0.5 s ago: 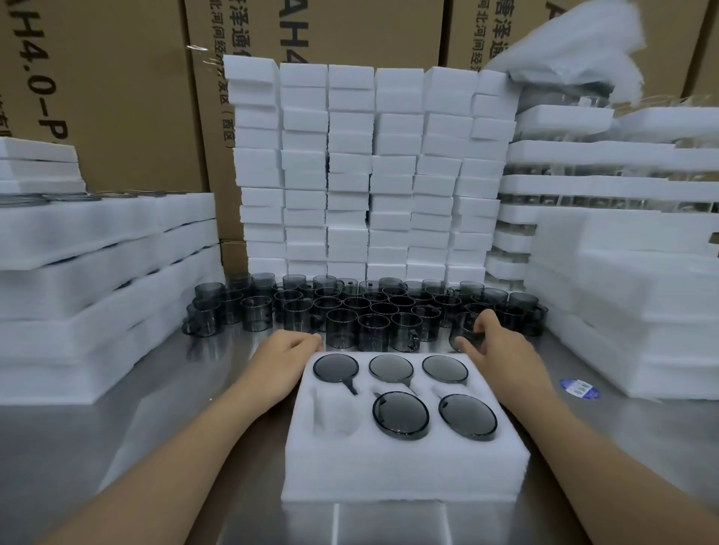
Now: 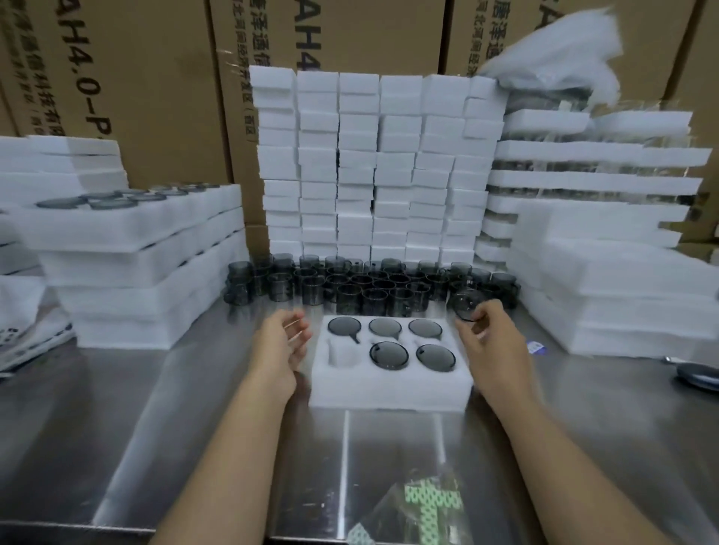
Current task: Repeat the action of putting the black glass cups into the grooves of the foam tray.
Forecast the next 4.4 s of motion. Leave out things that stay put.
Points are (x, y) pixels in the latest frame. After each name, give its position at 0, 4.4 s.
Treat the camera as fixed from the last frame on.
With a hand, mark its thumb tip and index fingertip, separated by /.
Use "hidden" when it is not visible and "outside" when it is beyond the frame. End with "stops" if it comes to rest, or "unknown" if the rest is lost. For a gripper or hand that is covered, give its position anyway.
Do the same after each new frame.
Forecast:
black glass cup: (466, 305) (369, 323)
left hand: (296, 318)/(305, 315) (306, 337)/(318, 290)
right hand: (460, 321)/(474, 323) (362, 316)/(375, 292)

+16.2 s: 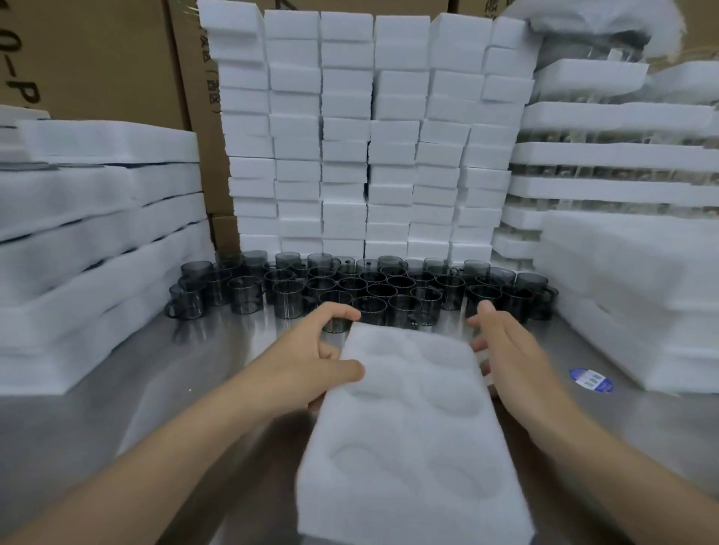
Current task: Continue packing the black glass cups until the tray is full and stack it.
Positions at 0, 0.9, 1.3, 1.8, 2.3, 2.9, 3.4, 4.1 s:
white foam tray: (407, 427) (351, 438) stops
black glass cup: (403, 311) (403, 311) (426, 310) (362, 249) (374, 256) (373, 245) (381, 266) (367, 296)
left hand: (361, 373)/(366, 317) (330, 318)/(342, 309) (347, 311)/(365, 306) (353, 296)/(339, 245) (347, 306)/(336, 231) (344, 308)/(331, 236) (359, 303)/(349, 233) (362, 329)/(359, 256)
right hand: (484, 303)/(465, 335) (418, 330)/(425, 338) (433, 329)/(428, 344) (392, 295)/(394, 300) (388, 303)/(377, 314) (400, 294)/(389, 298) (395, 301)/(377, 326) (410, 277)/(403, 297)

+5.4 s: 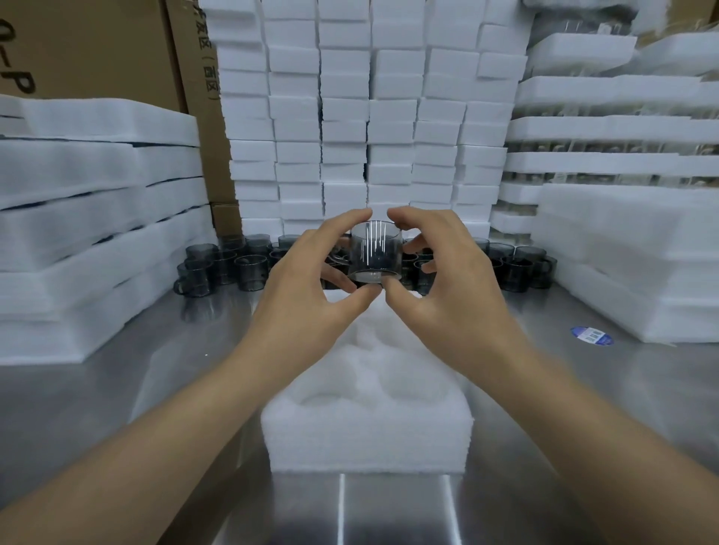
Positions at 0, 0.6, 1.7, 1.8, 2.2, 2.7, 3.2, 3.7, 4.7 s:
black glass cup: (375, 251) (374, 237) (346, 249) (334, 255) (336, 280) (337, 294) (338, 301) (354, 315) (354, 315)
black glass cup: hidden hidden hidden hidden hidden hidden (342, 277) (342, 277) (366, 226)
left hand: (378, 286)/(369, 210) (380, 263)/(358, 200) (350, 244)/(350, 234) (341, 251)/(337, 240) (341, 284)/(342, 243) (340, 305)/(347, 283) (348, 293)/(350, 282) (319, 280)/(329, 271) (366, 252)/(367, 237)
right hand: (389, 280)/(391, 217) (387, 265)/(394, 211) (378, 291)/(391, 228) (395, 300)/(393, 258) (399, 306)/(385, 314) (399, 308)/(372, 288) (397, 314)/(361, 314) (435, 283)/(418, 292) (381, 284)/(391, 216)

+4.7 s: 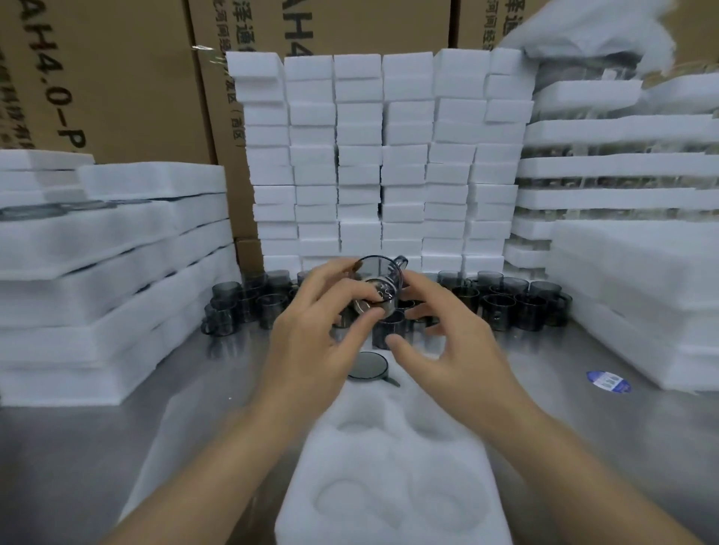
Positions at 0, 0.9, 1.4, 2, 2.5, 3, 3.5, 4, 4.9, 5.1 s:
black glass cup: (376, 285) (372, 276) (364, 299) (411, 310) (392, 291) (371, 326) (358, 395) (356, 396) (364, 408) (364, 408)
left hand: (377, 310)/(377, 296) (359, 272)/(355, 244) (336, 265)/(359, 302) (364, 286)/(398, 295) (371, 283)/(396, 295) (373, 329)/(386, 316) (337, 412)/(372, 367) (345, 392)/(373, 359) (353, 330)/(363, 344) (355, 308)/(376, 304)
right hand: (392, 337)/(400, 273) (381, 322)/(416, 243) (369, 330)/(376, 292) (380, 332)/(395, 270) (379, 326)/(398, 283) (383, 328)/(376, 309) (368, 394)/(368, 390) (362, 404)/(361, 394) (431, 323)/(425, 336) (428, 321)/(413, 339)

